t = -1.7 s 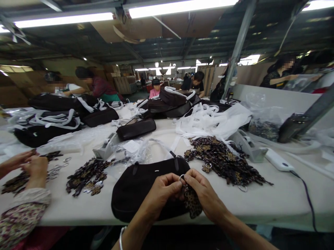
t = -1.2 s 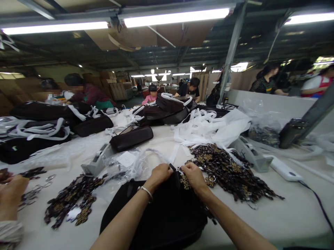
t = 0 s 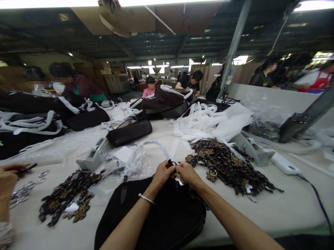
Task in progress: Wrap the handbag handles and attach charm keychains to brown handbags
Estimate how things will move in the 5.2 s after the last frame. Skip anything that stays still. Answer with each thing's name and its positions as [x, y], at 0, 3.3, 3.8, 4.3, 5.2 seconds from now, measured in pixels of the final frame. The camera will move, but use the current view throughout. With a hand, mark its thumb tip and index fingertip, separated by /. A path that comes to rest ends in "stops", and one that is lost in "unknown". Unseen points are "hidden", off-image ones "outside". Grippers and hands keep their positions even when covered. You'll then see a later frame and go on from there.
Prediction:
dark brown handbag: [154, 215] [158, 225] stops
patterned charm keychain: [179, 178] hidden hidden hidden [165, 188]
white wrapping sheet: hidden [222, 132] [236, 122] [226, 216] [194, 220]
right hand: [177, 167]/[179, 169] [234, 129]/[236, 133] [261, 109]/[265, 105] [232, 189]/[219, 187] [228, 185]/[206, 180]

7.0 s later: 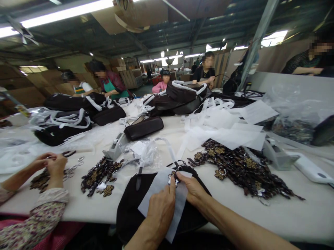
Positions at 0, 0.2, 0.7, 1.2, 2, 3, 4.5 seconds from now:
patterned charm keychain: [172, 181] [172, 181] [171, 190] [173, 186] [168, 189] [170, 207] [162, 204]
left hand: [167, 194]/[174, 180] [173, 194]/[175, 181] [167, 176]/[167, 177] [171, 189]/[174, 178] [167, 184]/[169, 182] [166, 191]/[172, 186] [175, 181]/[172, 184]
right hand: [175, 173]/[175, 174] [174, 174]/[175, 175] [174, 174]/[174, 174] [173, 174]/[174, 175] [172, 177]/[173, 176] [173, 175]/[174, 179] [176, 183]/[172, 183]

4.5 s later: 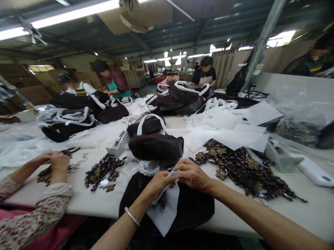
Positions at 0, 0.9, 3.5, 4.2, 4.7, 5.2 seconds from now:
white wrapping sheet: [165, 205] [167, 204] [167, 192] [166, 195] [167, 193] [165, 202]
right hand: [177, 180]/[173, 180] [175, 180]/[174, 175] [211, 171]/[205, 161] [172, 174]/[175, 174] [179, 179]/[182, 177] [174, 183]/[170, 177]

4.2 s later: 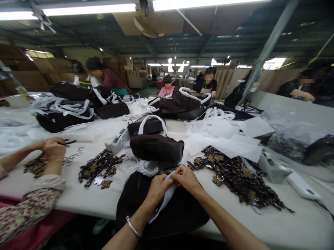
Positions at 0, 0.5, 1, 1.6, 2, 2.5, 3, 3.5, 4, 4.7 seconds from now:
white wrapping sheet: [165, 196] [167, 193] [165, 202] [161, 209] [158, 204] [158, 198] [161, 193] [163, 191] stops
left hand: [174, 180]/[171, 184] [175, 181]/[172, 184] [179, 183]/[176, 183] [167, 192]/[164, 197] [169, 197]/[168, 194] [150, 202]/[157, 196] [157, 194]/[153, 199] [155, 200]/[157, 192] [156, 200]/[159, 195] [160, 193]/[160, 192]
right hand: [172, 175]/[176, 175] [179, 180]/[183, 179] [175, 184]/[170, 178] [180, 198]/[168, 194] [167, 196]/[166, 191] [164, 193]/[162, 188] [167, 194]/[161, 184] [171, 188]/[165, 182] [168, 194]/[161, 185] [167, 186]/[161, 181]

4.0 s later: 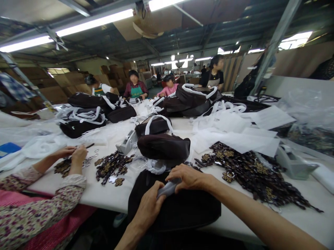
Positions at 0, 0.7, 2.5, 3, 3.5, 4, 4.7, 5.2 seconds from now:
white wrapping sheet: [168, 188] [169, 187] hidden hidden [174, 179] [162, 188] [165, 185] [159, 191]
piece of clear tape: hidden hidden hidden hidden [262, 159] [162, 183] hidden hidden
left hand: [163, 196]/[165, 191] [167, 190]/[167, 189] unknown
right hand: [175, 191]/[167, 182] [173, 183]/[167, 178] unknown

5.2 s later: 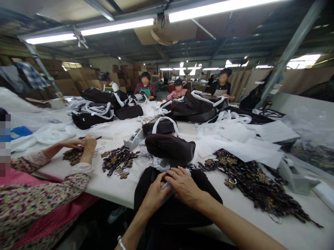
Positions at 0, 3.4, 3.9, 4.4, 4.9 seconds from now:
dark brown handbag: [177, 201] hidden hidden [131, 102] [123, 123]
white wrapping sheet: [166, 186] hidden hidden [119, 96] hidden
dark brown handbag: [170, 148] hidden hidden [161, 146] [168, 154]

